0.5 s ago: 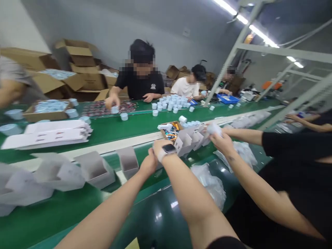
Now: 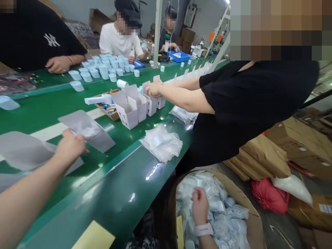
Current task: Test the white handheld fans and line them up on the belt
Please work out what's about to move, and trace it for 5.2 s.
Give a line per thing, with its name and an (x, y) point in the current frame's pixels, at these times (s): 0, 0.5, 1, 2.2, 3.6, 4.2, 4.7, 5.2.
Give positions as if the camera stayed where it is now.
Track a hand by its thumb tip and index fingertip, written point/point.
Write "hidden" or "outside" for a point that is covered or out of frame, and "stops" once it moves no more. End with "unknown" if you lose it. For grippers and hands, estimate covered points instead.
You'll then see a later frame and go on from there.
bubble-wrapped white handheld fan: hidden hidden (193, 199) outside (124, 140) (88, 139) (97, 134) (105, 130)
small open white box: (39, 154) (39, 154) (39, 154) (39, 154) (91, 137) (100, 142) (98, 138) (94, 133)
right hand: (181, 185)/(182, 184) (186, 175)/(189, 172) (200, 193)/(197, 197) outside/(83, 226) (105, 143)/(111, 133) (73, 139)/(77, 133) (115, 174)/(113, 167) unknown

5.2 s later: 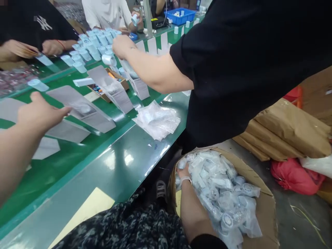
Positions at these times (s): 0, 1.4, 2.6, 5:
bubble-wrapped white handheld fan: hidden (103, 168) (91, 190) hidden
left hand: (71, 108)/(38, 99) outside outside unknown

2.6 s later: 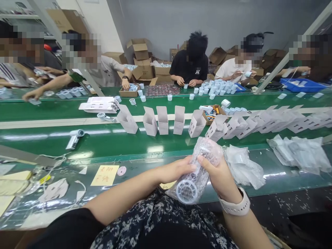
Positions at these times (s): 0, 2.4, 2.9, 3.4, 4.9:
bubble-wrapped white handheld fan: (197, 173) hidden (205, 112) hidden hidden
bubble-wrapped white handheld fan: hidden hidden hidden (267, 245) (241, 161)
small open white box: (179, 121) hidden (233, 119) stops
right hand: (198, 155)/(203, 142) (226, 162)/(227, 158) unknown

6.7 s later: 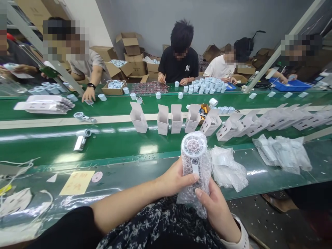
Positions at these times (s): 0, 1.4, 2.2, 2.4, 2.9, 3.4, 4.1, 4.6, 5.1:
bubble-wrapped white handheld fan: (195, 168) (201, 157) (202, 110) (205, 111) (211, 115) (219, 120) hidden hidden hidden
bubble-wrapped white handheld fan: hidden hidden hidden hidden hidden hidden outside (216, 172) (205, 149)
small open white box: (192, 119) (192, 119) (199, 121) (200, 121) (206, 116) (212, 119) stops
left hand: (203, 177)/(202, 158) (203, 160)/(206, 151) (198, 120)/(197, 118) (201, 121)/(200, 118) (203, 119)/(205, 115) (184, 206)/(187, 207) outside (221, 190)/(215, 159) (204, 155)/(208, 146)
right hand: (195, 187)/(191, 168) (210, 163)/(198, 158) (204, 117)/(206, 114) (200, 109)/(202, 107) (266, 198)/(266, 198) (225, 230)/(226, 229) outside/(292, 231) (227, 179)/(220, 157) (199, 164)/(200, 153)

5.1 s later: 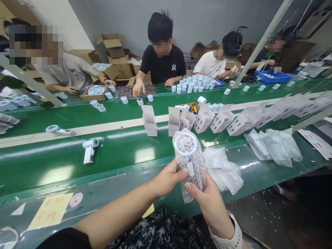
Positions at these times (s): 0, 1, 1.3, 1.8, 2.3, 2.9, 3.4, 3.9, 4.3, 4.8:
bubble-wrapped white handheld fan: (189, 163) (202, 120) (198, 128) (202, 127) (213, 128) stops
bubble-wrapped white handheld fan: hidden hidden hidden hidden hidden (246, 221) (215, 200) (200, 172) (204, 162) (201, 118)
small open white box: (187, 120) (190, 127) (196, 130) (201, 129) (210, 130) stops
small open white box: (174, 122) (174, 122) (174, 122) (174, 122) (174, 122) (174, 122) (174, 122) (174, 122) (174, 122) (201, 130)
left hand: (189, 170)/(196, 155) (191, 127)/(189, 124) (193, 134)/(191, 124) (191, 141)/(191, 134) (181, 215)/(181, 216) outside/(254, 222) (222, 221)/(219, 186) (211, 186)/(204, 160) (204, 170)/(205, 157) (198, 121)/(196, 117)
right hand: (185, 181)/(187, 164) (208, 127)/(207, 121) (200, 132)/(199, 129) (246, 182)/(243, 180) (211, 220)/(212, 218) (291, 228)/(259, 211) (234, 208)/(222, 189) (215, 193)/(200, 186) (215, 168)/(206, 165) (205, 124)/(206, 119)

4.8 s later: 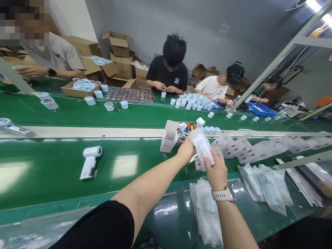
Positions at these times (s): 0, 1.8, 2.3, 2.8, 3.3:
bubble-wrapped white handheld fan: (203, 147) (210, 147) hidden hidden hidden
small open white box: (199, 158) (215, 154) stops
left hand: (198, 148)/(196, 142) outside outside unknown
right hand: (208, 157)/(209, 149) outside unknown

